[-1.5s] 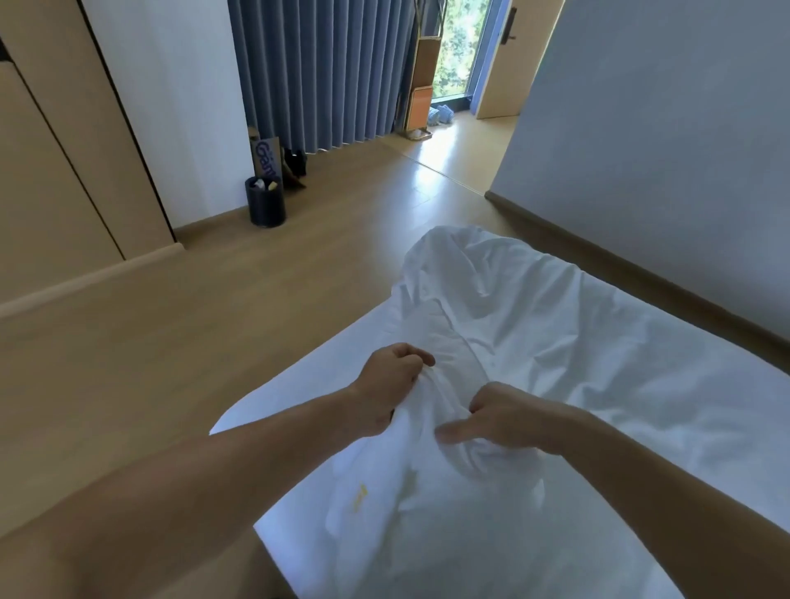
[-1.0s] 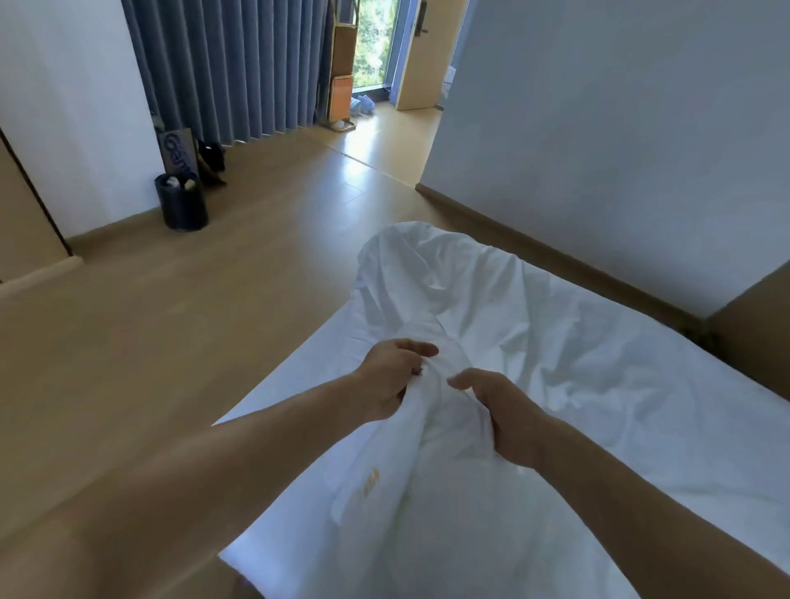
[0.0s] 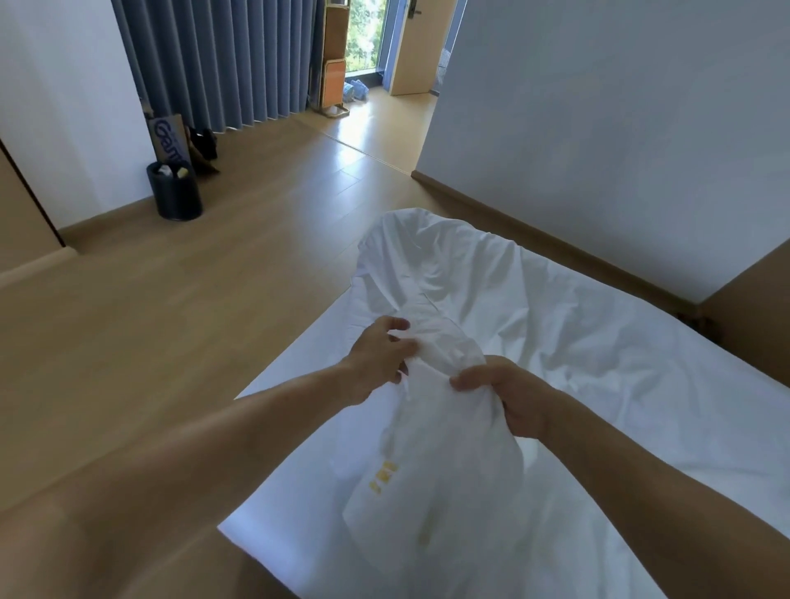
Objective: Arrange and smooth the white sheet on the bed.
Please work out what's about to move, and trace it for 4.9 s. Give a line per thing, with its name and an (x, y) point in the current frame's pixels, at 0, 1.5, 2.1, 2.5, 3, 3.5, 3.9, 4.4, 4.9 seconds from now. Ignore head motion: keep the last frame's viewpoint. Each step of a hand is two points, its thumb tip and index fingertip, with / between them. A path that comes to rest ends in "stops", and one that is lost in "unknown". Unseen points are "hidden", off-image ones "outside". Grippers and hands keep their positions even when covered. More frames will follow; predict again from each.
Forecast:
white sheet (duvet cover): (531, 364) (556, 371) (555, 378) (559, 378) (559, 382) (553, 372) (550, 365) (547, 361) (534, 360)
left hand: (415, 342)/(411, 334) (452, 388)/(455, 387) (415, 345)/(403, 358) (473, 414)/(480, 398) (430, 352)/(433, 364) (411, 354)/(403, 370) (428, 373)/(431, 389) (405, 362)/(404, 372) (423, 376)/(434, 374)
right hand: (448, 383)/(422, 368) (461, 369)/(448, 384) (475, 430)/(452, 415) (475, 397)/(457, 404) (457, 418)/(443, 412) (468, 410)/(451, 384) (483, 402)/(452, 384) (464, 389)/(447, 375) (435, 368)/(448, 367)

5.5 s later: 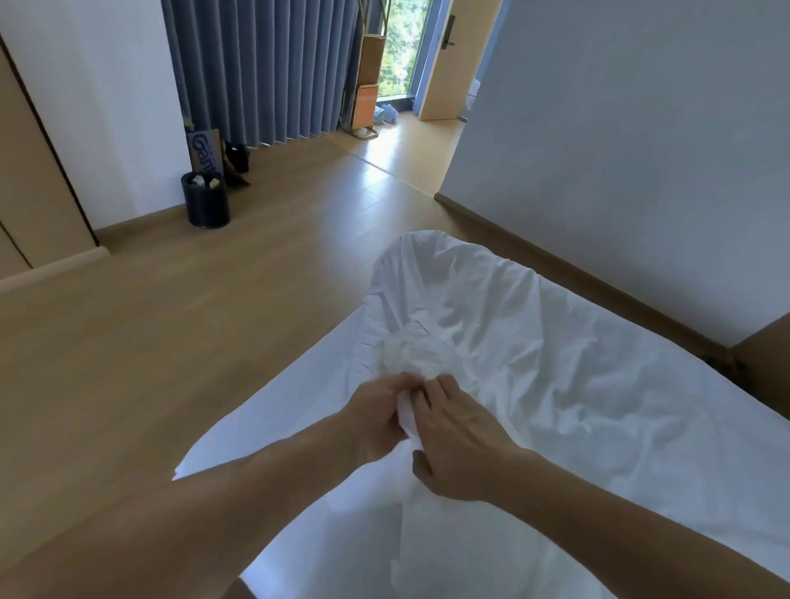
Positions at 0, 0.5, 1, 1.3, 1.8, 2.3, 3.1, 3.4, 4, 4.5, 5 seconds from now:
white sheet (duvet cover): (555, 408) (493, 323) (534, 397) (546, 355) (539, 356) (550, 356) (563, 365) (558, 368) (549, 378) (548, 379) (553, 369)
left hand: (427, 381)/(437, 386) (417, 396)/(415, 397) (401, 381)/(397, 389) (419, 395)/(415, 401) (419, 408)/(413, 412) (428, 415)/(440, 407) (461, 393)/(475, 393) (460, 397)/(469, 393) (446, 431)/(433, 422) (428, 437)/(431, 414) (404, 462)/(402, 439)
right hand: (419, 460)/(429, 415) (408, 334)/(434, 340) (467, 362)/(436, 359) (484, 415)/(444, 401) (456, 404)/(423, 403) (452, 400)/(441, 402) (459, 392)/(490, 397) (457, 412)/(480, 409) (457, 428)/(461, 425) (456, 421)/(460, 409) (459, 434)/(439, 435)

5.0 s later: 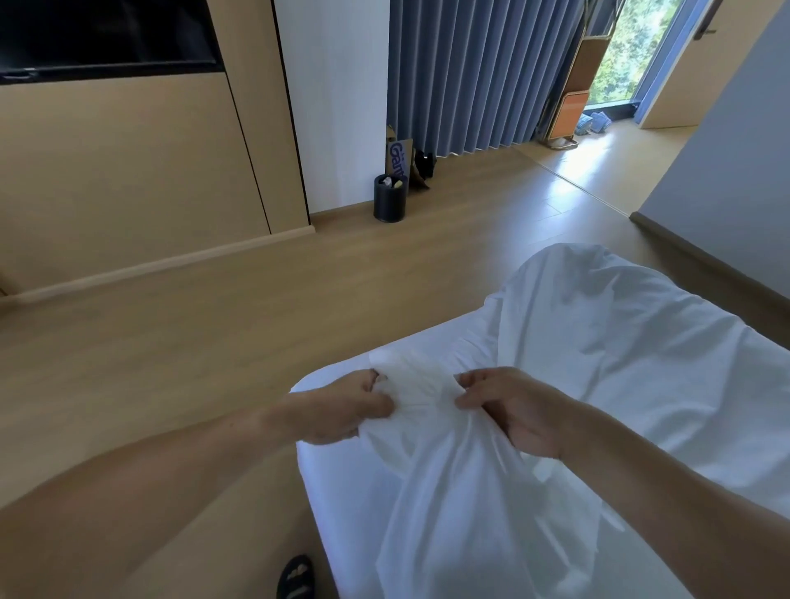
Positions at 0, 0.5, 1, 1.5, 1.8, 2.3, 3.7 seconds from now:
white sheet (duvet cover): (605, 389) (547, 437) (470, 439) (528, 402) (479, 419) (421, 593) (516, 342)
left hand: (397, 417)/(412, 403) (368, 444)/(383, 427) (334, 412)/(324, 400) (379, 356)/(395, 361) (367, 411)/(381, 398) (333, 443)/(323, 446) (580, 191)/(599, 179)
right hand: (455, 412)/(432, 403) (478, 410)/(493, 415) (351, 326)/(368, 299) (386, 360)/(378, 389) (372, 391)/(374, 390) (277, 550)/(290, 548) (396, 458)/(432, 481)

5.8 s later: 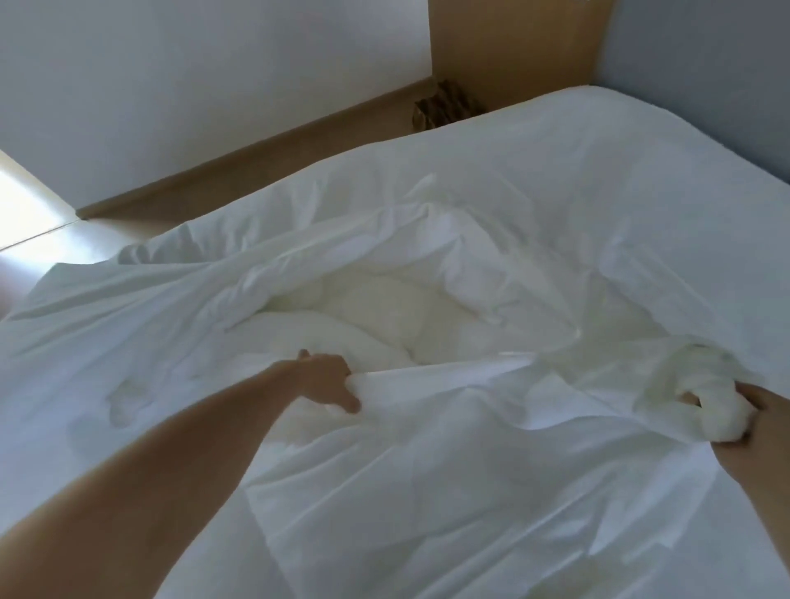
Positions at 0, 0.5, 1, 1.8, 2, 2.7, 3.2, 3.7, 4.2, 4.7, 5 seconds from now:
white sheet (duvet cover): (469, 333) (422, 330) (386, 325) outside hidden hidden hidden outside (492, 417) stops
left hand: (365, 400)/(349, 390) (188, 265)/(175, 263) (98, 212)/(52, 186) outside outside outside outside outside outside outside outside

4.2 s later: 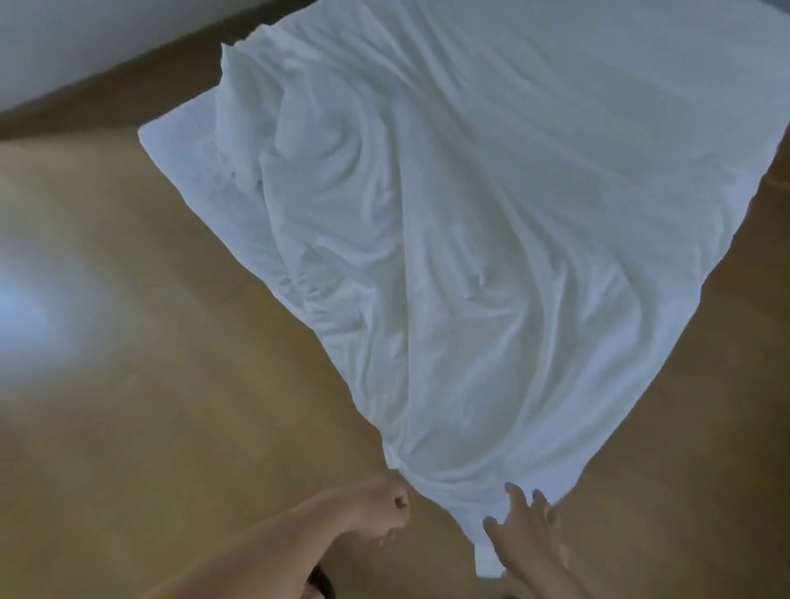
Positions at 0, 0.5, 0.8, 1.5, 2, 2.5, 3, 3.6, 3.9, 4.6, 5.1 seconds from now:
white sheet (duvet cover): (506, 198) (506, 198) (506, 198) (323, 25) outside (168, 33) (172, 79) (189, 84) (200, 77) (157, 21) (204, 75)
left hand: (403, 512)/(401, 526) (214, 248)/(214, 254) (221, 166)/(220, 176) (240, 102)/(246, 112) outside (72, 95)/(69, 102) (60, 101)/(56, 113) (111, 116)/(114, 126) (158, 103)/(164, 116) (95, 31)/(99, 45) (134, 106)/(131, 117)
right hand: (488, 520)/(510, 485) (297, 285)/(330, 257) (263, 179)/(293, 153) (228, 177)/(279, 151) (125, 63)/(127, 70) (79, 144)/(87, 161) (68, 172)/(72, 180) (124, 117)/(148, 107) (154, 119)/(151, 121) (140, 78)/(169, 82) (133, 123)/(159, 114)

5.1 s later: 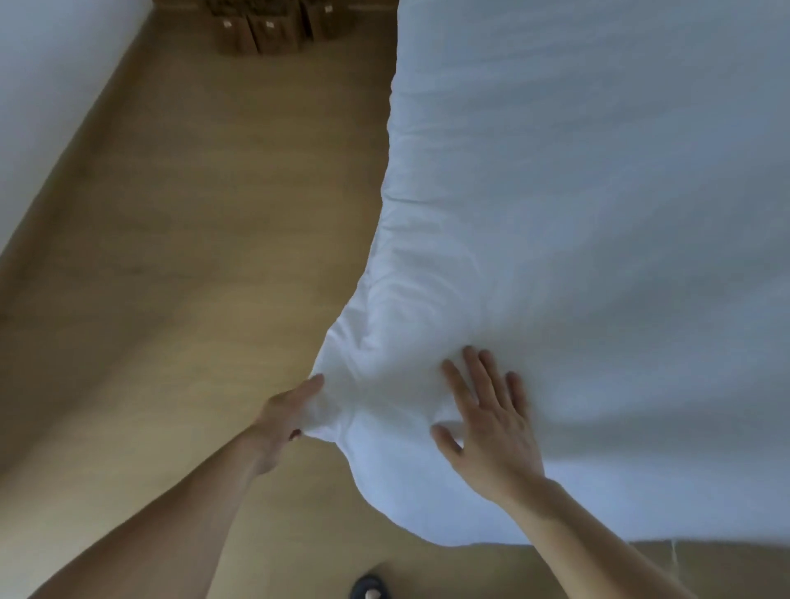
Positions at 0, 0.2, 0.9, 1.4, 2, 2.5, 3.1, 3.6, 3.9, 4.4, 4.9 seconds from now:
white sheet (duvet cover): (586, 235) (592, 255) outside outside outside outside outside outside outside outside outside
left hand: (325, 382)/(329, 406) (279, 406)/(278, 425) outside outside outside outside outside outside outside outside outside
right hand: (439, 424)/(450, 366) (479, 440)/(492, 384) outside outside outside outside outside outside unknown

